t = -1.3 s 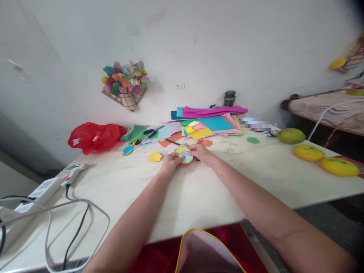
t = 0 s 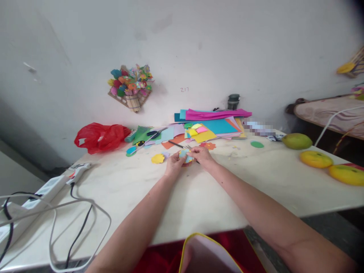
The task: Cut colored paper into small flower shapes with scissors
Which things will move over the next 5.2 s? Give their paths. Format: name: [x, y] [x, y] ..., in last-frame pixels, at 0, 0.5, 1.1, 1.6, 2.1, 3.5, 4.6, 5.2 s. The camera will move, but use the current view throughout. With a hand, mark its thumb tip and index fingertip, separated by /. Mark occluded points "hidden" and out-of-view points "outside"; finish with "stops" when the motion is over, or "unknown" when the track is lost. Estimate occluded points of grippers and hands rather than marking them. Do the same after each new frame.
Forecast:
black-handled scissors: [194, 155] [196, 155] [196, 155] [197, 147] [197, 153] [194, 158] stops
light blue and yellow paper circles: [185, 156] [181, 154] [178, 153] [175, 150] [177, 152] stops
left hand: [189, 155]/[188, 154] [184, 153]/[182, 155] [181, 153]/[180, 152] [177, 149]/[176, 149] [178, 152]/[177, 151] stops
right hand: [186, 152]/[191, 154] [196, 151]/[196, 150] [201, 158]/[199, 153] [197, 151]/[196, 147] [193, 154]/[198, 157] [190, 159]/[195, 163] stops

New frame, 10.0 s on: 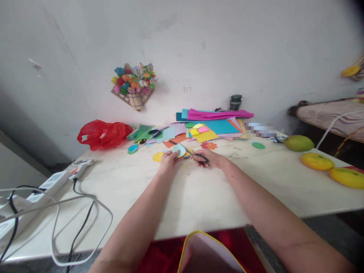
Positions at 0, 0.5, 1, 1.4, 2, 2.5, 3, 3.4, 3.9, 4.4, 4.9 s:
black-handled scissors: [195, 155] [194, 155] [188, 158] [186, 158] [185, 159] [185, 158] [185, 158] [185, 158] [185, 158] [185, 158] [189, 156]
light blue and yellow paper circles: [179, 151] [176, 149] [173, 147] stops
left hand: [180, 151]/[179, 150] [176, 149]/[175, 148] [173, 148]/[172, 147] stops
right hand: [192, 158]/[192, 160] [191, 159]/[191, 161] [184, 158]/[188, 163] [181, 160]/[186, 163] [178, 158]/[184, 163] [178, 159]/[183, 162] [179, 159]/[183, 162] [179, 159]/[184, 162] [180, 160]/[184, 163] [180, 163]/[184, 163] [184, 159]/[188, 162]

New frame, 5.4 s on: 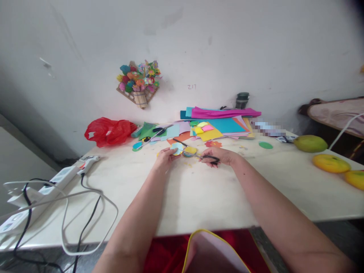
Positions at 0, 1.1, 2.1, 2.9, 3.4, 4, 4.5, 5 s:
black-handled scissors: [202, 158] [202, 162] [201, 161] [201, 161] [210, 156] [209, 158] [208, 162] [206, 163]
light blue and yellow paper circles: [177, 149] [182, 154] [181, 153] [180, 153] [177, 149] [181, 156] [181, 160] [182, 161]
left hand: [177, 150]/[177, 149] [181, 155]/[181, 153] [180, 154]/[181, 153] [180, 154]/[180, 152] [177, 150]/[178, 149] [181, 156]/[182, 155] [180, 160]/[182, 159] [181, 161]/[183, 160]
right hand: [200, 162]/[202, 163] [201, 168]/[200, 168] [199, 168]/[199, 167] [199, 168]/[199, 167] [211, 161]/[208, 162] [212, 165]/[209, 165] [209, 168]/[207, 168] [207, 170]/[206, 170]

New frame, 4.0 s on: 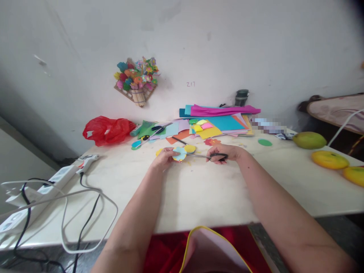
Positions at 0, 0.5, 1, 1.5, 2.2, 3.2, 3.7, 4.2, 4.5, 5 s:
black-handled scissors: [208, 156] [207, 160] [205, 161] [203, 161] [200, 160] [197, 158] stops
right hand: [211, 163]/[208, 163] [208, 166]/[206, 166] [206, 168]/[205, 168] [204, 168]/[203, 167] [201, 166]/[200, 166] [199, 163]/[196, 164] stops

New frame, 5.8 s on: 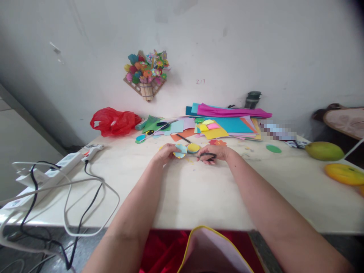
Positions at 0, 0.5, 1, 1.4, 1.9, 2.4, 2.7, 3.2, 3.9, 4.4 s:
black-handled scissors: [199, 156] [199, 156] [199, 156] [199, 157] [200, 157] [204, 155] [202, 148] [195, 152] stops
light blue and yellow paper circles: [180, 151] [180, 151] [180, 151] [181, 151] [182, 152] [174, 143] [172, 140] [181, 143] [185, 145] [185, 145]
left hand: [180, 151]/[181, 150] [180, 151]/[180, 150] [180, 151]/[180, 150] [181, 151]/[180, 151] [182, 153]/[181, 152] [174, 143]/[174, 143] [172, 140]/[171, 140] [182, 144]/[181, 143] [187, 146]/[186, 145] [185, 145]/[184, 144]
right hand: [199, 162]/[199, 163] [200, 163]/[198, 162] [200, 163]/[198, 162] [200, 162]/[199, 162] [200, 163]/[200, 163] [203, 159]/[202, 160] [198, 153]/[201, 151] [192, 145]/[192, 147] stops

